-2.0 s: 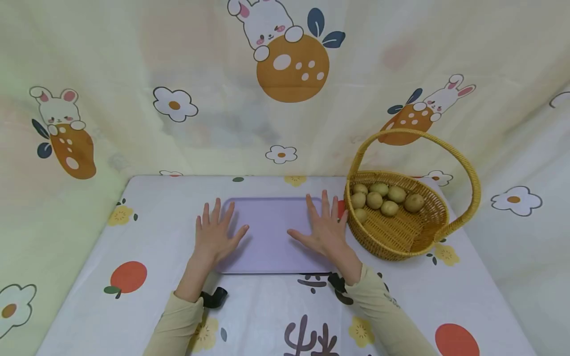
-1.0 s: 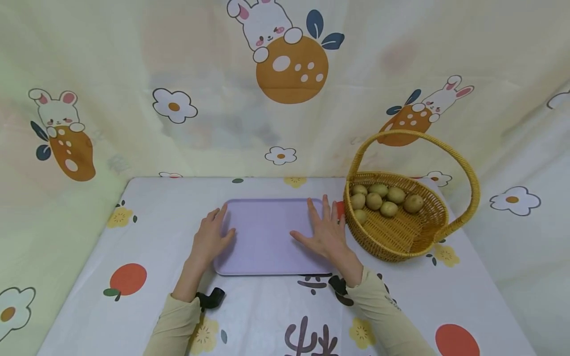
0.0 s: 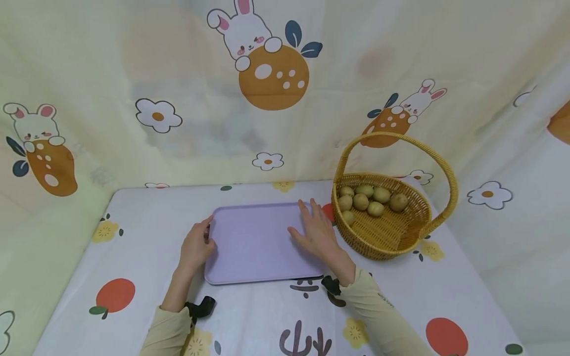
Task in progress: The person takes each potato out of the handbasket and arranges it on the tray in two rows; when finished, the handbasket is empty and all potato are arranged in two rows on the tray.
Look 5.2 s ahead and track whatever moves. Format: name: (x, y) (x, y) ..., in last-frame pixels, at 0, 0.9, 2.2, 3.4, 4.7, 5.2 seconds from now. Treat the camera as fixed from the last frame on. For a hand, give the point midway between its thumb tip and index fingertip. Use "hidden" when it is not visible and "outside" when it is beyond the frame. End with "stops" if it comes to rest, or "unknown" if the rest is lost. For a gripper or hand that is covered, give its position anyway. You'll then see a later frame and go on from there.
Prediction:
small yellow potato: (348, 217) hidden (348, 213) (309, 196) (251, 226) (246, 225)
right hand: (304, 214) (350, 197) (355, 210) (317, 192) (260, 221) (255, 220)

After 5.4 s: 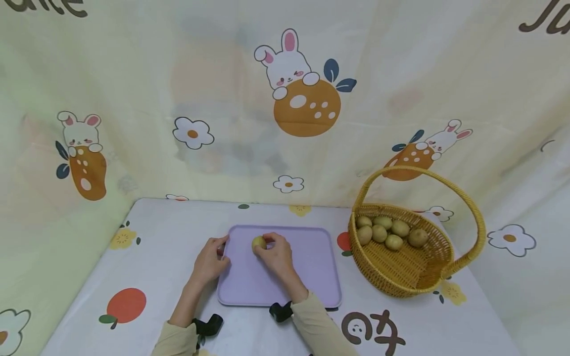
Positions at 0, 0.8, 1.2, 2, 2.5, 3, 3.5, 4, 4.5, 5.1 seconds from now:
small yellow potato: (364, 234) (364, 234) (364, 234) (364, 234) (364, 234) (364, 234) (363, 233) (365, 231) (361, 218) (323, 223)
right hand: (269, 241) (268, 239) (275, 235) (318, 220) (357, 211) (373, 228) (373, 231) (374, 230) (370, 215) (334, 219)

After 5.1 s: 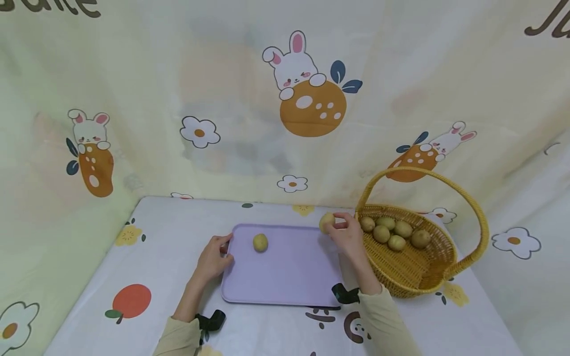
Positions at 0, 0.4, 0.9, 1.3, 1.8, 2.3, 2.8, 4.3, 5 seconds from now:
small yellow potato: (327, 222) (298, 238) (283, 242) (277, 244) stops
right hand: (337, 219) (308, 232) (293, 237) (288, 237) (288, 236) (296, 231) (327, 214) (407, 237) (406, 238)

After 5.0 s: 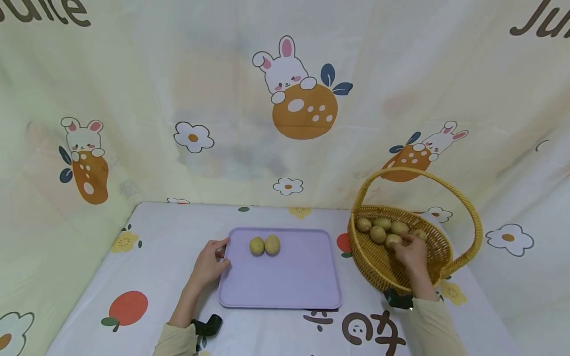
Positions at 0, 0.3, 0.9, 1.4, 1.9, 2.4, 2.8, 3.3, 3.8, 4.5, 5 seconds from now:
small yellow potato: (394, 241) (394, 235) (370, 219) (345, 218) (318, 225) (292, 242) (288, 244) stops
right hand: (403, 238) (402, 231) (379, 215) (354, 214) (328, 222) (303, 239) (299, 241) (307, 235) (311, 228) (379, 216) (386, 229)

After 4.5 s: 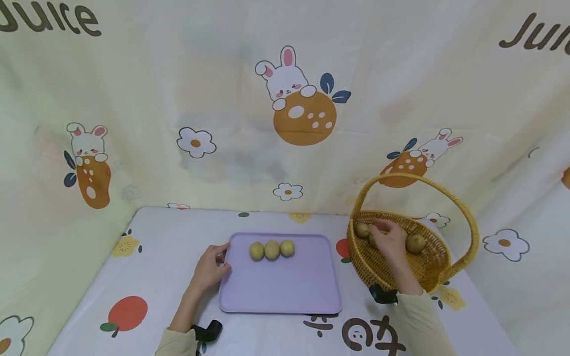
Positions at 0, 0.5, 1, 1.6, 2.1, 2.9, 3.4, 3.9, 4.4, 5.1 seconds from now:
small yellow potato: (374, 239) (377, 239) (376, 240) (372, 244) (369, 237) (346, 225) (323, 227) (308, 243) (303, 248) (303, 249)
right hand: (378, 221) (385, 234) (385, 235) (382, 237) (378, 229) (357, 216) (334, 220) (320, 234) (315, 239) (314, 239)

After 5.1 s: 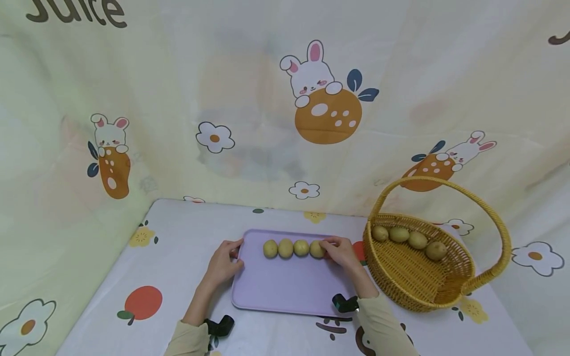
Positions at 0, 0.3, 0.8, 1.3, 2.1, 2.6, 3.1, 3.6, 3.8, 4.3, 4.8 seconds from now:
right hand: (329, 240) (331, 241) (330, 242) (333, 241) (358, 221) (387, 224) (387, 230) stops

